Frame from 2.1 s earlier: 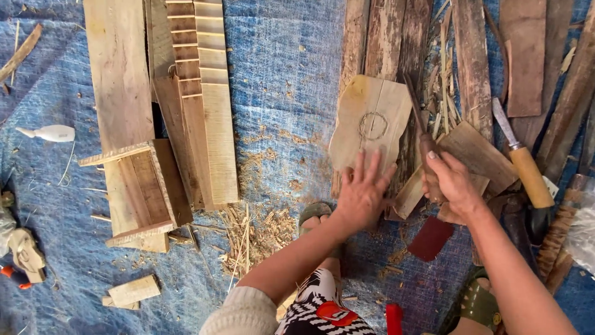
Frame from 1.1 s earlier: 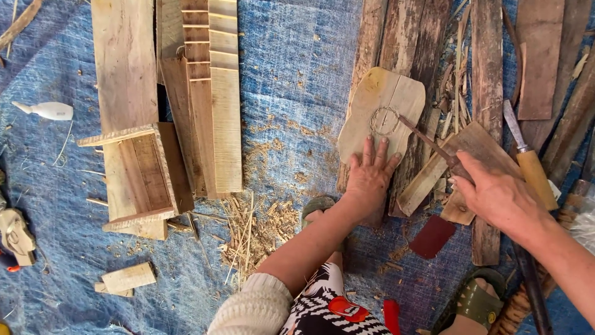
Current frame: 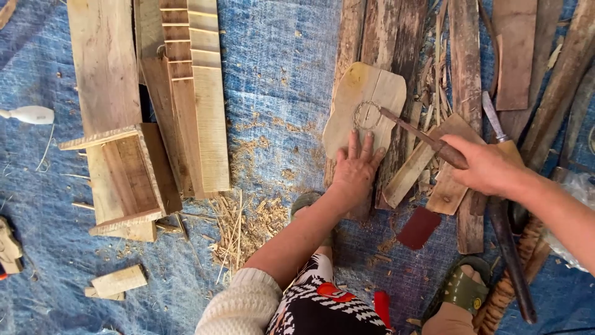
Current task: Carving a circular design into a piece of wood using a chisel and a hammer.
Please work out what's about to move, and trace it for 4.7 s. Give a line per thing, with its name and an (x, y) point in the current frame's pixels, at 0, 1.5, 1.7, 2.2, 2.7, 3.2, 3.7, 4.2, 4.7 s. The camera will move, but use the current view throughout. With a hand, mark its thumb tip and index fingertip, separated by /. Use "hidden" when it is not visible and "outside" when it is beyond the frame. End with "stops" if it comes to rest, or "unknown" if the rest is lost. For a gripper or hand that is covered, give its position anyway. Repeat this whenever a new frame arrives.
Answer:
guitar-shaped wooden board with carved circle: (366, 114) (366, 116) (366, 114) (371, 115) (374, 115) (376, 115) (375, 115) (375, 116) (380, 118)
chisel with dark brown wooden handle: (434, 143) (422, 166) (424, 165) (424, 169) (427, 156) (419, 159) (423, 151) (427, 147) (430, 149)
left hand: (360, 183)/(382, 147) (340, 129)/(334, 134) (344, 146)/(342, 151) (340, 117)/(319, 97) (354, 147)/(334, 104) (352, 148)/(338, 101) (353, 148)/(338, 101) (353, 148)/(339, 101) (352, 150)/(346, 101)
right hand: (457, 170)/(447, 149) (432, 201)/(434, 162) (434, 202)/(437, 162) (435, 198)/(435, 163) (443, 185)/(439, 151) (430, 189)/(429, 151) (441, 166)/(448, 180) (461, 172)/(435, 145) (452, 174)/(437, 148)

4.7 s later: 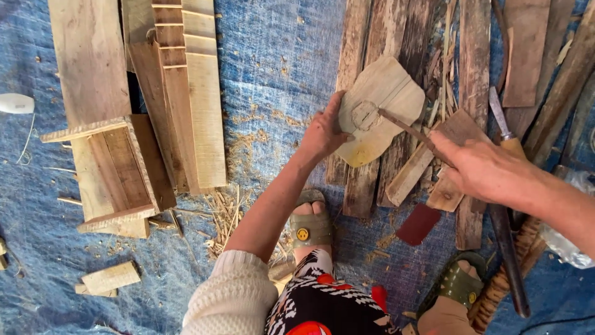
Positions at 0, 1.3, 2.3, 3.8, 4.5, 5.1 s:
guitar-shaped wooden board with carved circle: (377, 110) (377, 114) (376, 112) (366, 108) (365, 110) (369, 116)
chisel with dark brown wooden handle: (430, 143) (430, 156) (432, 161) (425, 158) (428, 167) (431, 158)
left hand: (347, 142)/(343, 92) (344, 142)/(344, 90) (346, 138)/(347, 89) (355, 146)/(319, 112) (361, 142)/(339, 127) (342, 119)/(317, 112)
right hand: (452, 169)/(437, 143) (444, 184)/(438, 143) (443, 190)/(439, 152) (436, 189)/(435, 150) (438, 194)/(442, 158) (448, 188)/(446, 151)

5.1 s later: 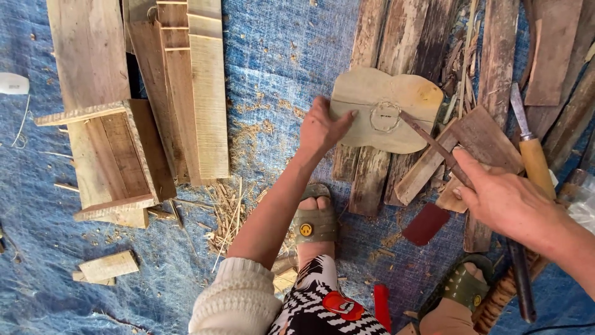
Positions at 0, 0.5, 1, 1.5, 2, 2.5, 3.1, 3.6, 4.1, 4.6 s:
chisel with dark brown wooden handle: (449, 159) (442, 159) (449, 158) (442, 156) (451, 164) (444, 164) (448, 148) (456, 157) (449, 143) (447, 161)
right hand: (466, 191)/(466, 152) (464, 193)/(452, 165) (458, 189)/(460, 147) (478, 196)/(453, 149) (458, 193)/(455, 158) (447, 189)/(449, 151) (481, 190)/(467, 144) (477, 185)/(459, 142) (492, 183)/(459, 136) (453, 196)/(450, 151)

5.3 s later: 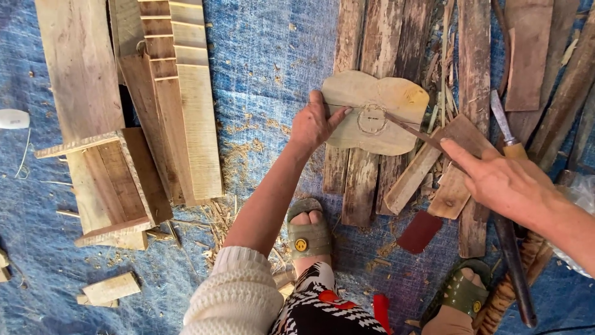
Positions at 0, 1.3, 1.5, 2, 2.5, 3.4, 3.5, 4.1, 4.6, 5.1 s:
chisel with dark brown wooden handle: (439, 145) (444, 143) (444, 144) (441, 141) (436, 148) (444, 151) (437, 151) (439, 160) (433, 150) (427, 153)
right hand: (478, 173)/(448, 140) (480, 167)/(455, 138) (485, 165)/(456, 136) (500, 169)/(449, 135) (479, 182)/(445, 142) (476, 180)/(451, 142) (466, 186)/(447, 145) (458, 188)/(445, 146) (473, 183)/(442, 145) (431, 188)/(427, 146)

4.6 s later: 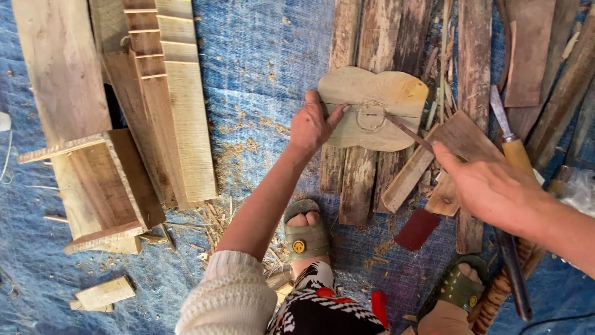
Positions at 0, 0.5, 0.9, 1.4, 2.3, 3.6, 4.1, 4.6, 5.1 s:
guitar-shaped wooden board with carved circle: (372, 110) (366, 103) (368, 109) (369, 114) (368, 111) (363, 88) stops
chisel with dark brown wooden handle: (434, 151) (428, 153) (430, 152) (437, 147) (429, 152) (405, 160) stops
left hand: (345, 107)/(319, 101) (341, 107)/(315, 102) (342, 108)/(316, 104) (342, 110)/(316, 103) (342, 110)/(316, 104) (380, 87)/(378, 85) (375, 87)/(375, 87) (375, 83)/(372, 84) (307, 116)/(306, 118)
right hand: (475, 185)/(444, 145) (433, 189)/(428, 145) (470, 190)/(437, 141) (488, 169)/(442, 135) (463, 186)/(433, 146) (401, 181)/(408, 153) stops

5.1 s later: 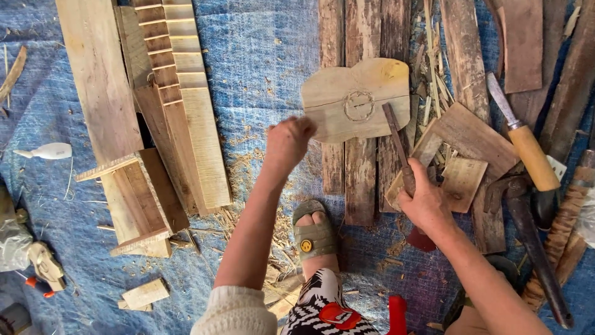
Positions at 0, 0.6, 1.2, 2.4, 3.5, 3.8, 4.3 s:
guitar-shaped wooden board with carved circle: (357, 100) (357, 100) (356, 100) (361, 103) (363, 104) (362, 104) (379, 130)
chisel with dark brown wooden handle: (406, 166) (406, 164) (405, 164) (414, 162) (401, 147) (402, 143) (422, 161)
left hand: (309, 129)/(307, 131) (350, 100)/(350, 98) (301, 92)/(300, 97) (343, 121)/(305, 80) (342, 119)/(308, 77) (347, 120)/(308, 76) (421, 170)/(432, 122)
right hand: (403, 187)/(410, 157) (402, 186)/(410, 157) (400, 187)/(408, 158) (438, 192)/(430, 159) (406, 158)/(405, 136) (409, 150)/(409, 131) (411, 161)/(411, 160)

